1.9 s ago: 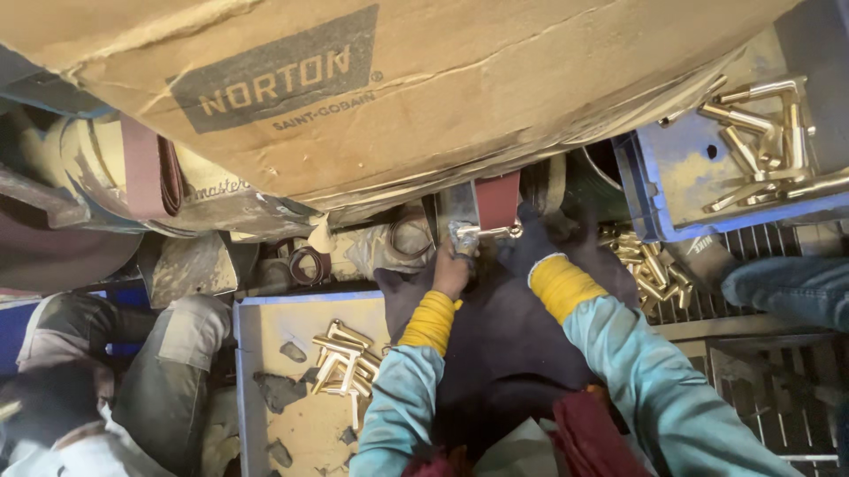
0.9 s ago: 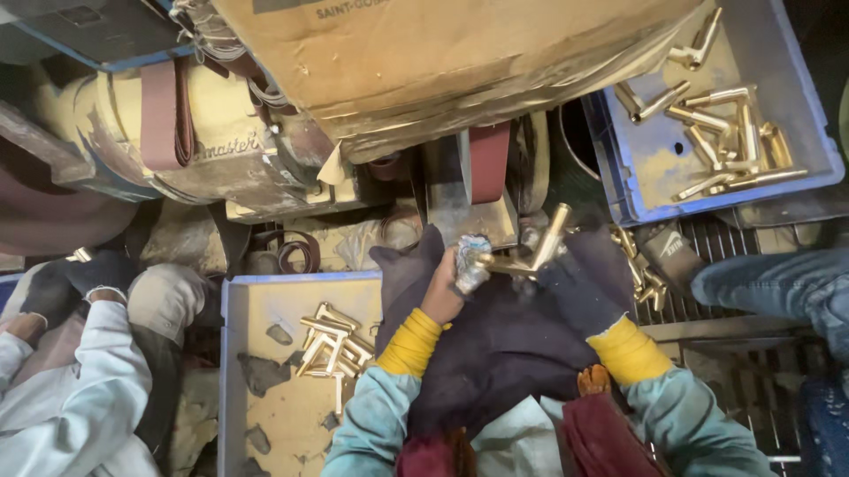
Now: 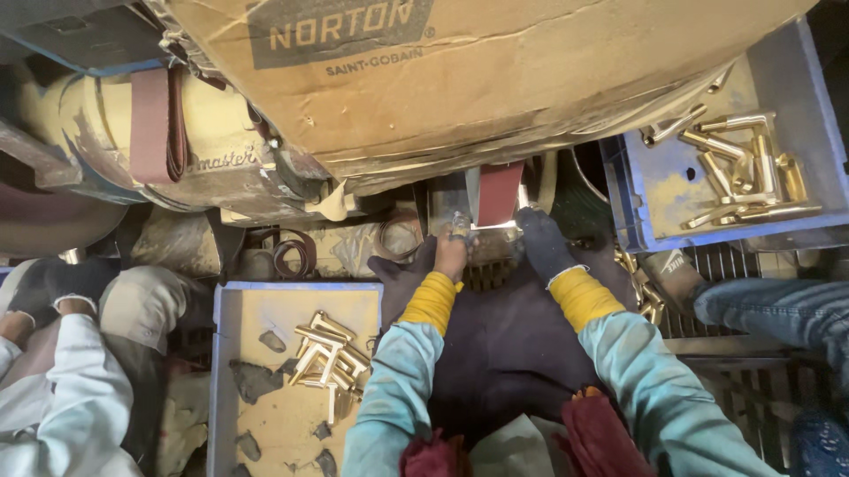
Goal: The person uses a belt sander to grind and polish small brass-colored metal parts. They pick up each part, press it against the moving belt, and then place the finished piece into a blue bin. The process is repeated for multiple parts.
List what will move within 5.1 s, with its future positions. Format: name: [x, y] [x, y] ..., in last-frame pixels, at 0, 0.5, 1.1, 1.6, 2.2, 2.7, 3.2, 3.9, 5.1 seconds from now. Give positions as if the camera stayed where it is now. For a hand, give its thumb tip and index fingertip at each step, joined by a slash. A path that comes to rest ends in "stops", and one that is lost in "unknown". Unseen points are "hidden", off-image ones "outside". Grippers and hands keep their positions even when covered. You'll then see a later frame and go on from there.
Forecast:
L-shaped brass handle: [507, 224] [506, 228] [497, 231] [490, 233] [500, 226] [490, 233] [507, 233] [509, 227] [539, 270]
left hand: [465, 230]/[470, 223] [461, 233]/[466, 225] [453, 238]/[457, 229] [449, 239]/[454, 228] [456, 244]/[452, 236] [447, 237]/[453, 229] [456, 231]/[465, 223] [485, 238]/[489, 236] [493, 283]/[492, 255]
right hand: [520, 218]/[515, 226] [519, 226]/[513, 230] [515, 219]/[506, 232] [507, 219]/[503, 223] [517, 231]/[509, 232] [518, 224]/[509, 233] [519, 239]/[516, 238] [526, 216]/[523, 225] [540, 285]/[542, 264]

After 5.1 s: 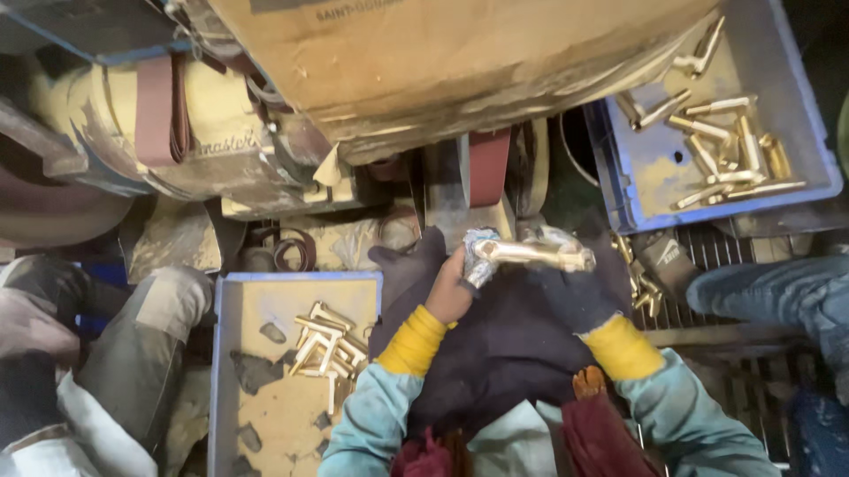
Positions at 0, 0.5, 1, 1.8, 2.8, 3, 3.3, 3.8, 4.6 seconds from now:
L-shaped brass handle: [533, 253] [526, 230] [501, 216] [538, 285] [358, 335] stops
L-shaped brass handle: hidden hidden hidden [671, 153] [671, 153] [649, 172] [642, 171] [726, 204] [524, 300]
left hand: [488, 264]/[487, 238] [484, 243]/[487, 226] [482, 225]/[487, 222] [491, 300]/[488, 265] [302, 358]/[306, 358] [301, 347]/[299, 338] [311, 348]/[309, 336] [402, 309]/[400, 293] [497, 265]/[498, 241]
right hand: [534, 266]/[535, 245] [528, 240]/[530, 234] [514, 207]/[513, 211] [540, 292]/[540, 259] [671, 159]/[665, 154] [663, 164]/[666, 158] [657, 161]/[656, 152] [711, 172]/[715, 157] [537, 288]/[532, 278]

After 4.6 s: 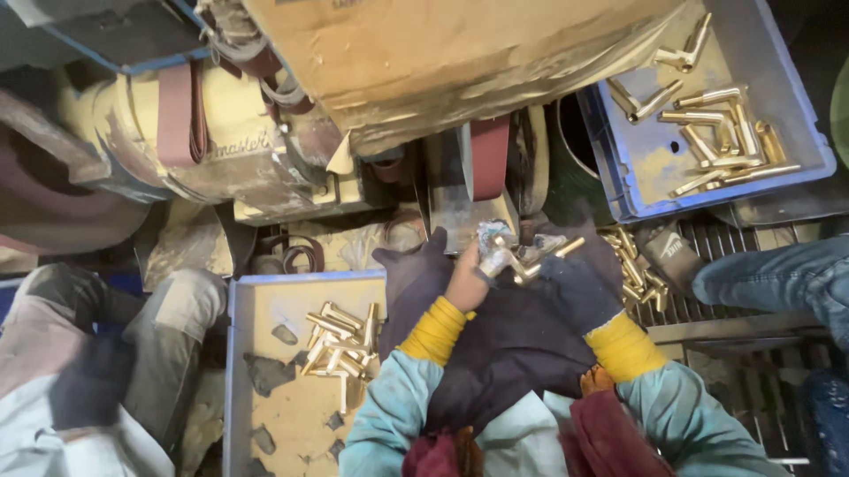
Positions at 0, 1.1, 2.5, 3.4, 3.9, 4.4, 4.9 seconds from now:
L-shaped brass handle: [528, 269] [496, 213] [501, 200] [472, 191] [497, 182] [521, 230] [524, 232]
left hand: [502, 257]/[502, 234] [483, 219]/[490, 216] [478, 231]/[482, 219] [454, 231]/[456, 229] [472, 225]/[473, 223] [481, 255]/[481, 244] [466, 253]/[469, 238]
right hand: [542, 278]/[536, 269] [518, 229]/[511, 223] [520, 193]/[508, 198] [482, 229]/[488, 201] [490, 220]/[498, 193] [534, 253]/[536, 224] [544, 256]/[537, 252]

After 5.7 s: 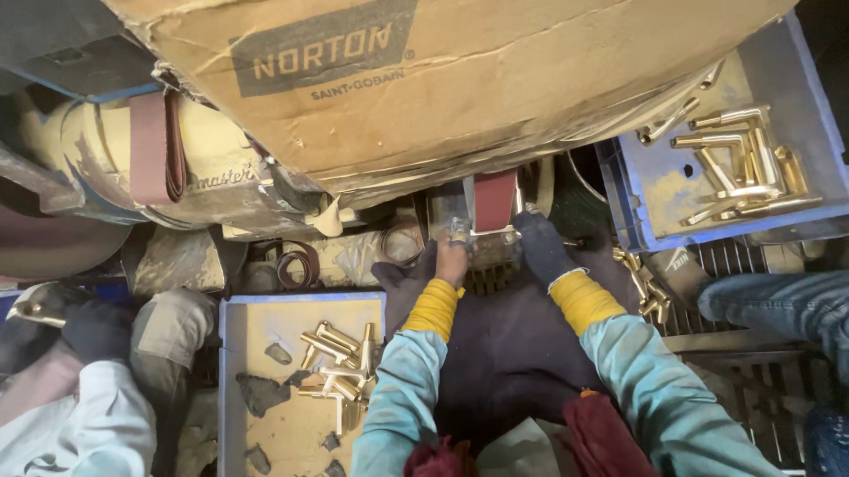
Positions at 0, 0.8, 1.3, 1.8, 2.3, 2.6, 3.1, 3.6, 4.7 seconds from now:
L-shaped brass handle: [501, 231] [503, 233] [501, 238] [488, 238] [500, 233] [494, 236] [493, 233] [518, 254] [523, 227]
left hand: [462, 237]/[467, 227] [457, 250]/[459, 239] [452, 252]/[453, 247] [452, 242]/[453, 235] [455, 246]/[449, 239] [447, 244]/[450, 239] [454, 231]/[461, 225] [479, 273]/[479, 253] [490, 243]/[497, 237]
right hand: [524, 223]/[515, 224] [521, 227]/[516, 241] [516, 237]/[510, 246] [513, 230]/[506, 234] [512, 228]/[505, 235] [514, 229]/[505, 237] [518, 217]/[510, 219] [527, 257]/[524, 245] [534, 221]/[524, 226]

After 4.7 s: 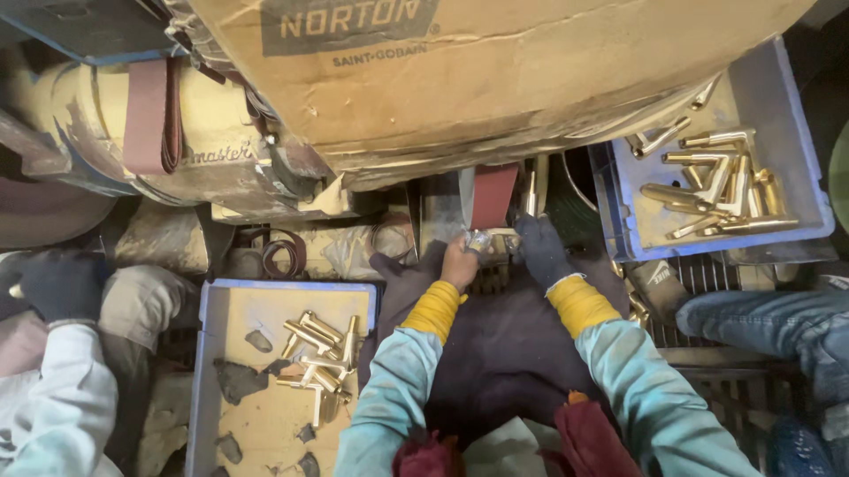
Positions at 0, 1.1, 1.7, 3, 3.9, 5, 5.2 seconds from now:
L-shaped brass handle: [515, 229] [305, 337] [318, 349] stops
L-shaped brass handle: hidden hidden [635, 245] [499, 267] [512, 300] [478, 238] [467, 239]
left hand: [481, 244]/[488, 238] [301, 348]/[315, 338] [381, 307]/[395, 296] [476, 237]/[488, 239] [473, 274]/[480, 274] [454, 244]/[458, 245] [443, 246]/[446, 247]
right hand: [526, 224]/[516, 229] [680, 177]/[711, 181] [632, 243]/[655, 230] [513, 261]/[501, 255] [531, 304]/[524, 290] [499, 215]/[493, 221] [490, 215]/[483, 220]

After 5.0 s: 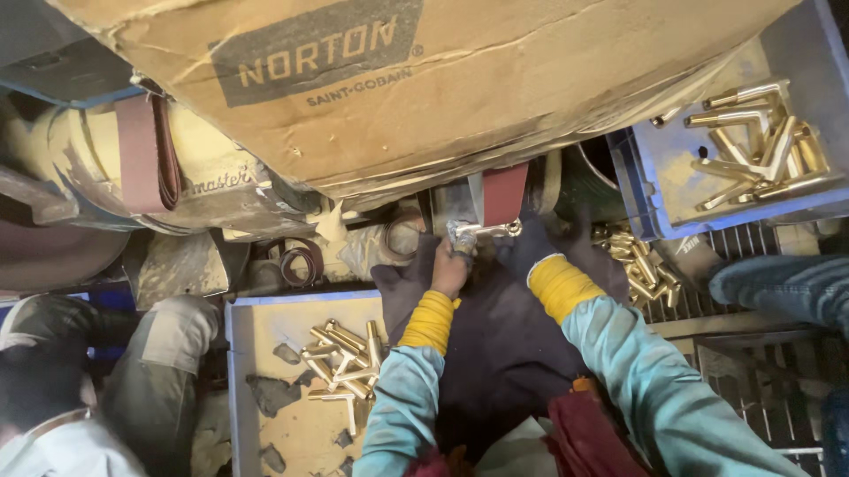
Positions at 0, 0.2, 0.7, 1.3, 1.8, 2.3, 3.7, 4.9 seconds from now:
L-shaped brass handle: [494, 229] [482, 231] [504, 226] [535, 291] [523, 225] [511, 219] [500, 233] [499, 229]
left hand: [469, 238]/[473, 238] [458, 241]/[461, 241] [483, 235]/[486, 230] [496, 298]/[493, 275] [465, 233]/[473, 230] [471, 226]/[476, 216] [455, 242]/[456, 233] [453, 239]/[455, 234]
right hand: [513, 204]/[507, 211] [503, 205]/[496, 211] [531, 196]/[517, 204] [553, 304]/[547, 282] [539, 235]/[529, 241] [532, 212]/[523, 216] [522, 224]/[515, 229] [522, 219]/[513, 230]

